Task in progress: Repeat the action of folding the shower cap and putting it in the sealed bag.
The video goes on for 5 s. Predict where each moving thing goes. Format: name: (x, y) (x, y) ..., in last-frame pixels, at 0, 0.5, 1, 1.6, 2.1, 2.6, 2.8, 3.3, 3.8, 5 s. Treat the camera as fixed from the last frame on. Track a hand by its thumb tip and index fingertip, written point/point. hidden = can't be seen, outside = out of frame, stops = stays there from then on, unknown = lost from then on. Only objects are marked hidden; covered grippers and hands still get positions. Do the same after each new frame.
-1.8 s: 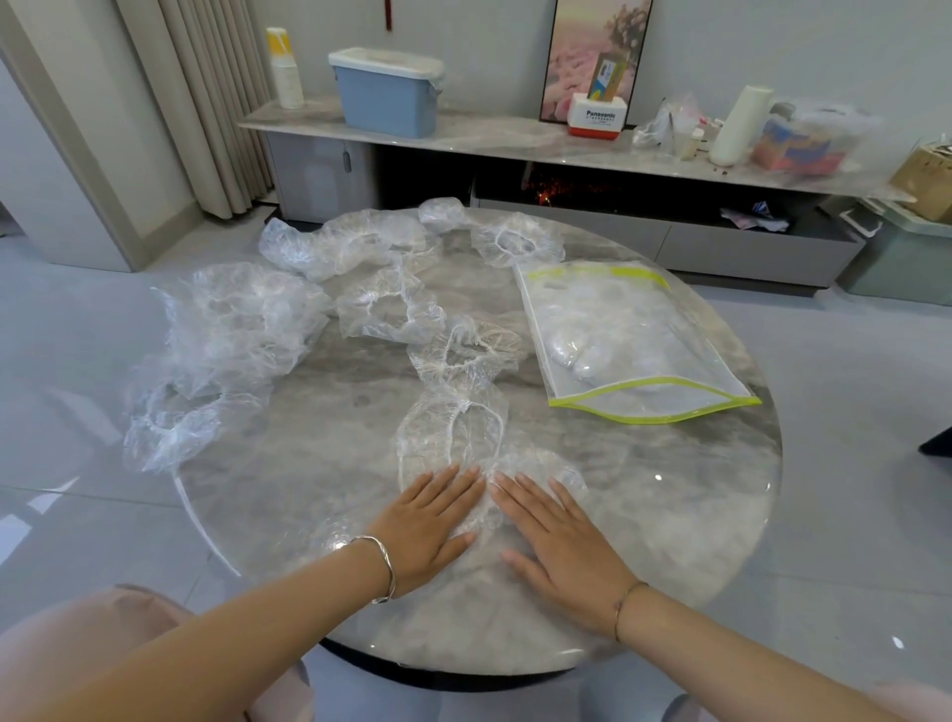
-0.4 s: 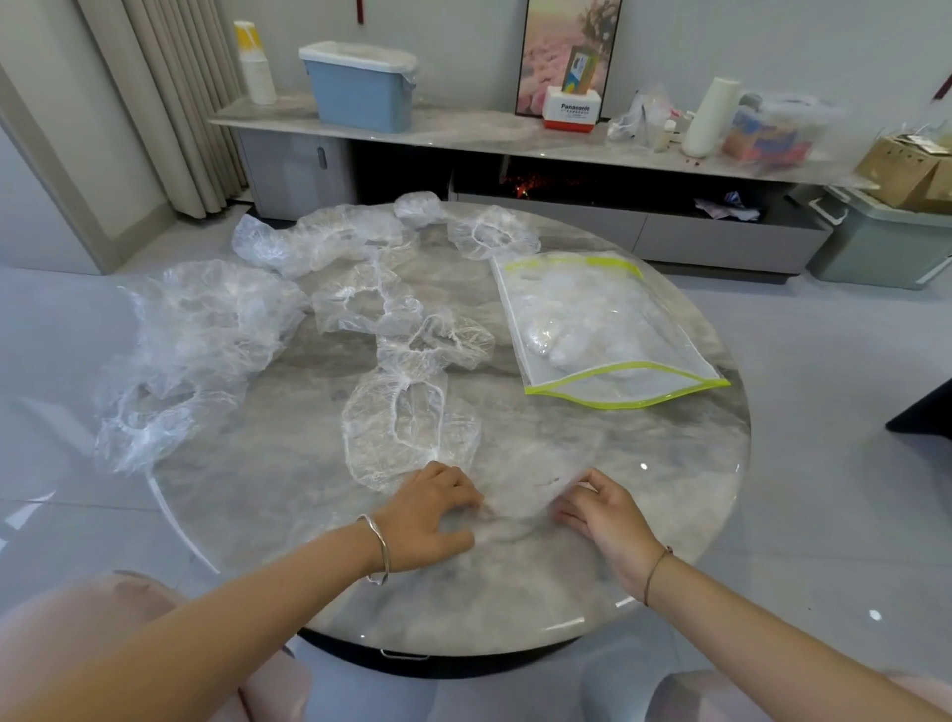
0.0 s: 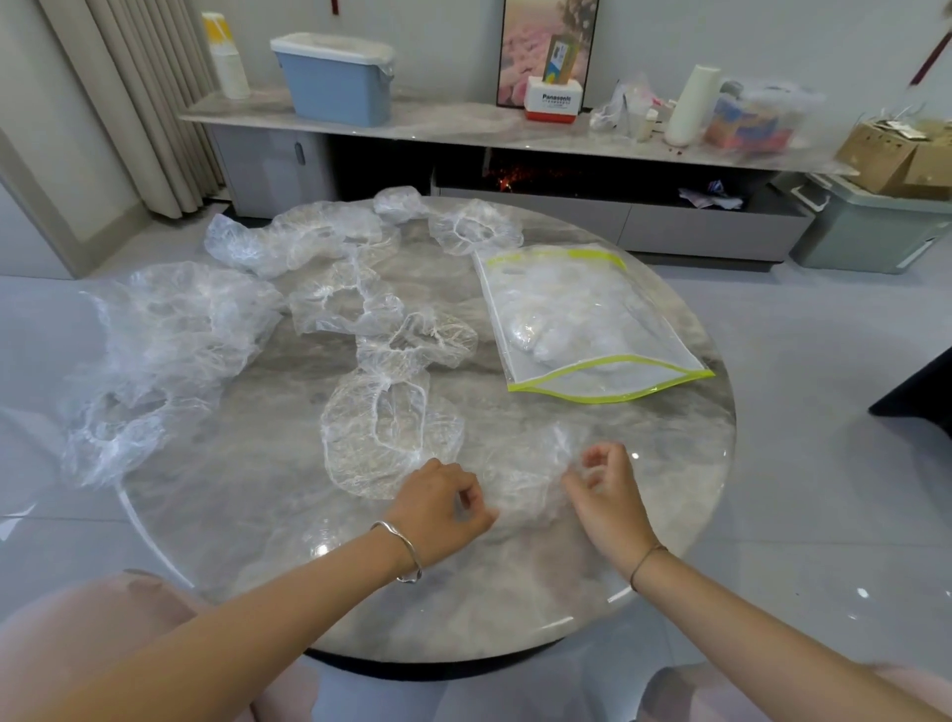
clear plastic shower cap: (528, 473) (523, 485) (524, 481) (526, 476) (538, 491) (537, 438) (562, 438) (615, 386) (610, 340) hidden
clear plastic shower cap: (391, 432) (391, 432) (391, 432) (391, 432) (391, 432) (391, 432) (391, 432) (391, 432) (391, 432) (429, 462)
left hand: (498, 505)/(477, 510) (508, 518)/(509, 471) (513, 523)/(507, 475) (495, 503)/(505, 494) (511, 523)/(527, 489) (524, 429)/(525, 447) (549, 416)/(546, 425) (567, 387)/(568, 330) (544, 365)/(566, 329) (423, 586)/(424, 472)
right hand: (564, 472)/(579, 454) (541, 518)/(527, 460) (532, 517)/(526, 456) (523, 532)/(524, 494) (538, 498)/(550, 467) (533, 452)/(542, 437) (575, 428)/(554, 428) (621, 397)/(613, 399) (590, 358)/(604, 328) (472, 540)/(449, 476)

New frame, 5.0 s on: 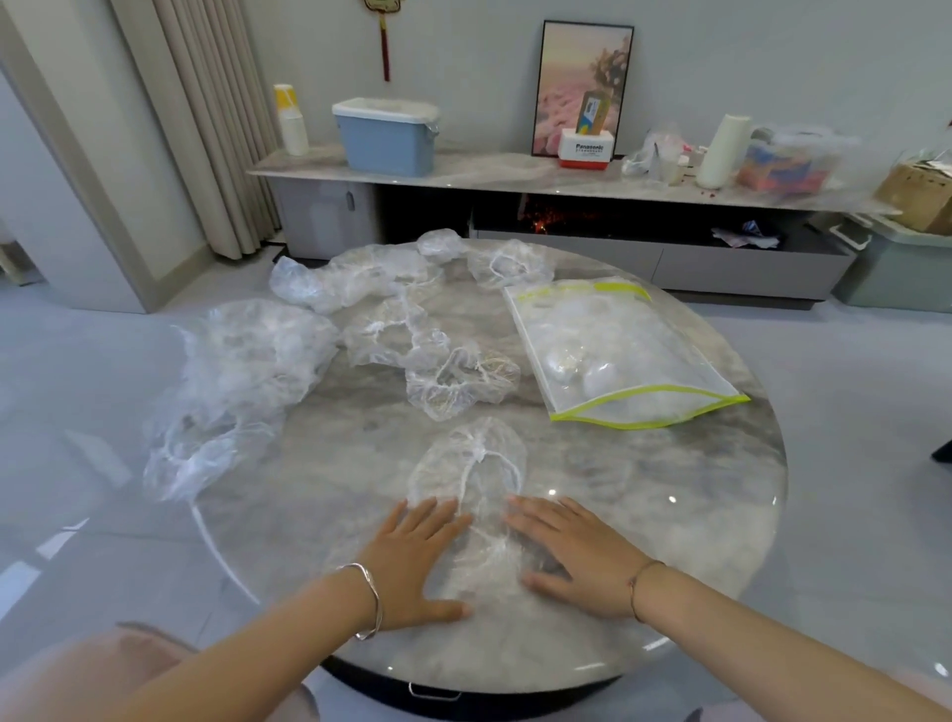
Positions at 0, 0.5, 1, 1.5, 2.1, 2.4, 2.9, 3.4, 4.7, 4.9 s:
clear plastic shower cap: (476, 491) (481, 491) (502, 526) (495, 525) (510, 516) (512, 534) (515, 513) (505, 513) (532, 518) (528, 480)
left hand: (474, 614)/(471, 501) (442, 569)/(457, 532) (448, 522)/(441, 502) (484, 578)/(480, 504) (494, 583)/(487, 505) (484, 537)/(483, 532) (491, 521)/(460, 537) (479, 524)/(482, 479) (511, 533)/(510, 518) (503, 487)/(501, 455)
right hand: (518, 571)/(496, 506) (547, 527)/(548, 535) (559, 504)/(567, 503) (504, 565)/(504, 519) (536, 532)/(521, 541) (513, 562)/(494, 569) (541, 508)/(549, 517) (509, 556)/(494, 517) (535, 514)/(547, 510) (536, 486)/(547, 474)

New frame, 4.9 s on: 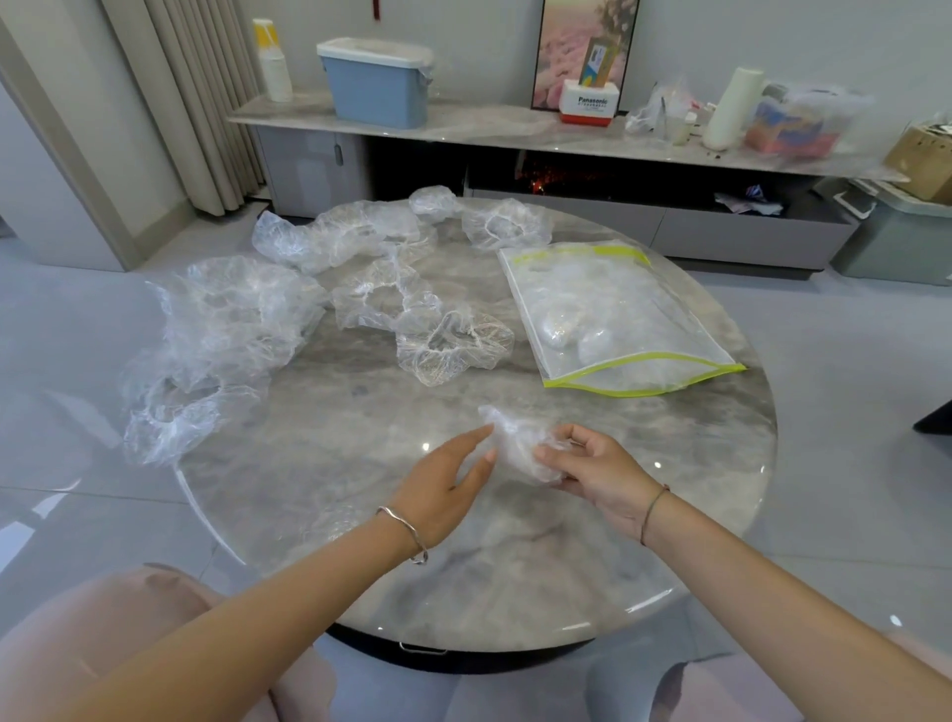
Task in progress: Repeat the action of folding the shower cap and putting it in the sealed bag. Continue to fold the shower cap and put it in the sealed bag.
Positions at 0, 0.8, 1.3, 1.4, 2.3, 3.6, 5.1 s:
clear plastic shower cap: (522, 445) (568, 420) (656, 386) (645, 373) hidden hidden hidden
clear plastic shower cap: (452, 345) (452, 345) (452, 345) (452, 345) (452, 345) (491, 467) (495, 490)
left hand: (496, 452)/(495, 421) (562, 414)/(560, 416) (601, 384)/(593, 325) (596, 377)/(598, 327) (570, 374)/(542, 347) (447, 495)/(471, 455) (488, 459)/(483, 472)
right hand: (530, 451)/(542, 440) (581, 414)/(561, 410) (655, 389)/(647, 380) (640, 385)/(632, 376) (610, 375)/(612, 352) (532, 506)/(506, 490) (509, 505)/(493, 474)

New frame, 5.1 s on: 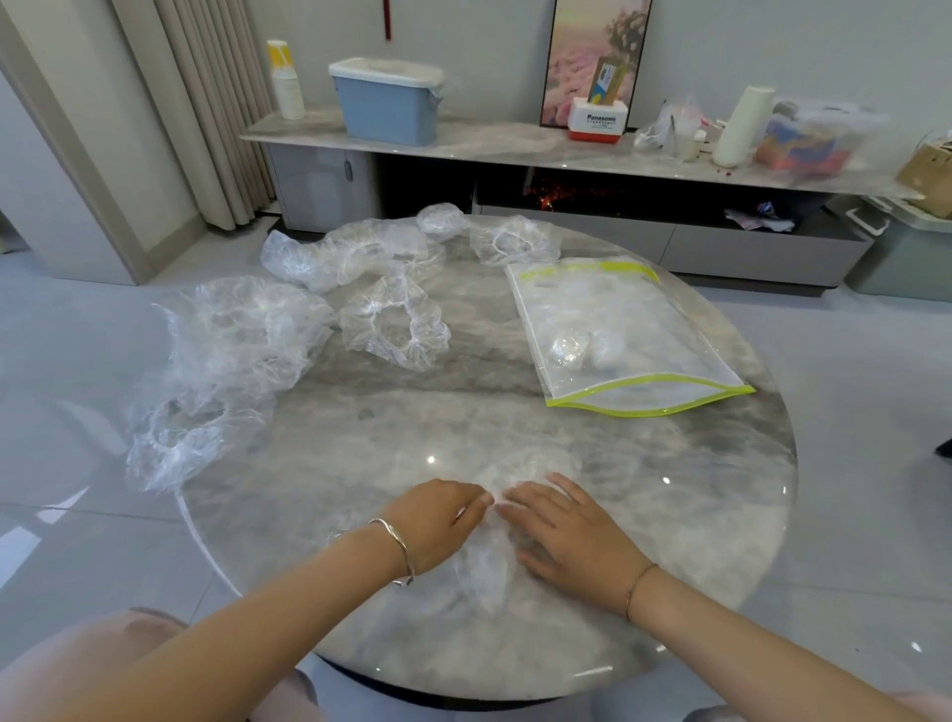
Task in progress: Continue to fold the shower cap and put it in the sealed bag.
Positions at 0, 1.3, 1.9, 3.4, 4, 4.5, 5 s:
clear plastic shower cap: (503, 521) (501, 489) (511, 504) (531, 462) (591, 444) (647, 414) (617, 360)
left hand: (495, 492)/(491, 504) (481, 496)/(471, 474) (490, 520)/(506, 484) (525, 466)/(533, 456) (558, 428)/(564, 424) (592, 410)/(586, 357) (571, 392)/(576, 360)
right hand: (518, 540)/(501, 506) (507, 544)/(492, 489) (521, 526)/(514, 509) (522, 478)/(535, 470) (592, 448)/(601, 437) (630, 419)/(629, 418) (601, 375)/(601, 352)

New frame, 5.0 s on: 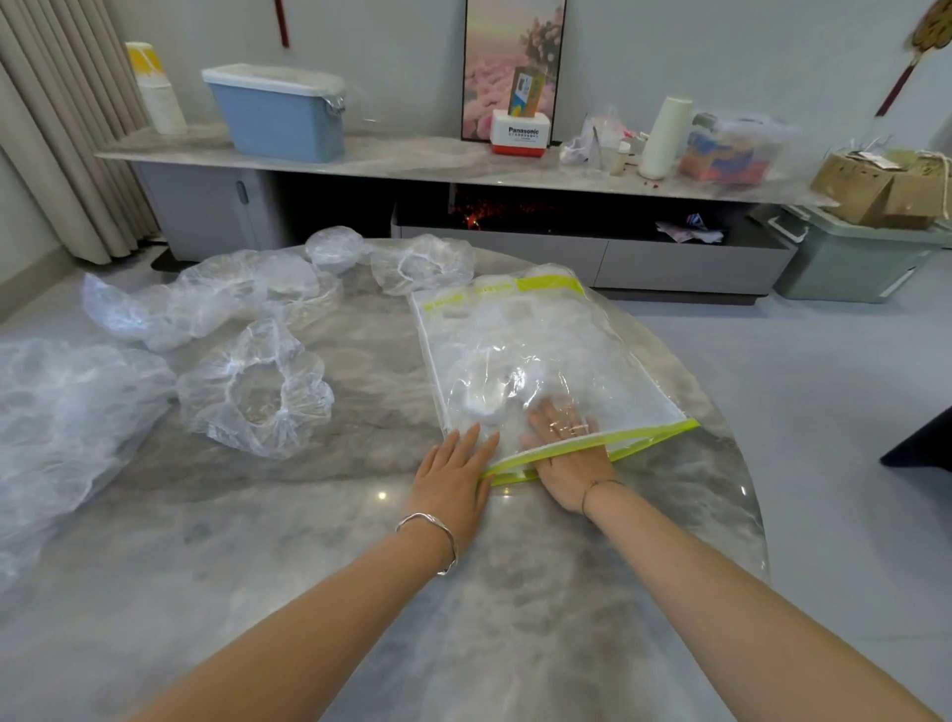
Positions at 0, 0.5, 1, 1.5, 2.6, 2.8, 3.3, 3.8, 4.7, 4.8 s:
clear plastic shower cap: (256, 390) (251, 394) (320, 565) (360, 616) (342, 673) (359, 660) (349, 691) (380, 719) (371, 699) (382, 680)
left hand: (489, 464)/(494, 420) (316, 463)/(272, 419) outside/(375, 638) outside/(321, 617) (286, 666)/(315, 577) (302, 696)/(332, 609) (336, 705)/(340, 643) outside (354, 715)/(376, 630) outside/(373, 637)
right hand: (526, 435)/(526, 403) (542, 514)/(524, 447) outside/(393, 597) outside/(418, 680) (400, 692)/(396, 616) outside/(387, 635) outside/(367, 654) outside outside/(366, 652) outside/(384, 646)

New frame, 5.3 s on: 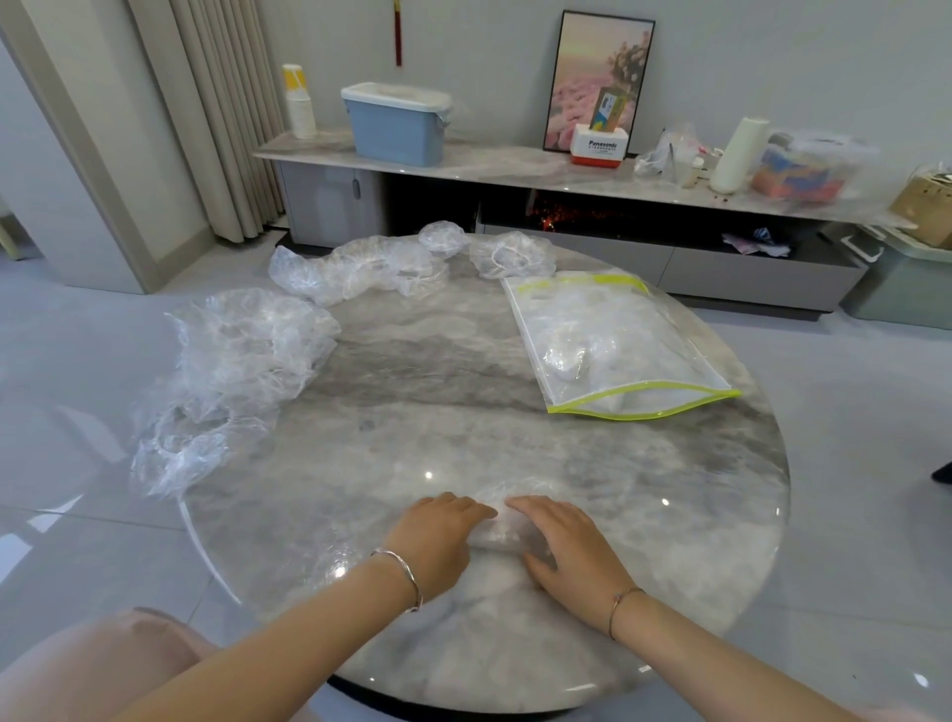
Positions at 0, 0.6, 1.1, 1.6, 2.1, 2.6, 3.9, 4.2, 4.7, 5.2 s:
clear plastic shower cap: (506, 529) (515, 525) (530, 481) (572, 483) (657, 404) (645, 377) (618, 412) stops
clear plastic shower cap: (231, 371) (231, 371) (231, 371) (231, 371) (231, 371) (231, 371) (231, 371) (231, 371) (409, 421) (474, 445)
clear plastic shower cap: (272, 329) (272, 329) (272, 329) (272, 329) (272, 329) (272, 329) (272, 329) (272, 329) (343, 364) (385, 377)
clear plastic shower cap: (193, 444) (193, 444) (193, 444) (193, 444) (193, 444) (193, 444) (193, 444) (183, 438) (227, 408) (227, 408)
left hand: (468, 527)/(499, 493) (484, 544)/(502, 509) (528, 483)/(536, 485) (577, 472)/(572, 473) (607, 401)/(596, 349) (579, 384)/(590, 341) (476, 419)/(463, 364) (310, 421)/(266, 380) (476, 507)/(462, 458) (435, 487)/(456, 459)
right hand: (518, 546)/(501, 498) (518, 538)/(533, 522) (519, 498)/(520, 484) (583, 472)/(573, 468) (679, 421)/(661, 411) (637, 402)/(630, 386) (607, 450)/(609, 415) (559, 463)/(544, 420) (493, 482)/(491, 435) (478, 559)/(463, 489)

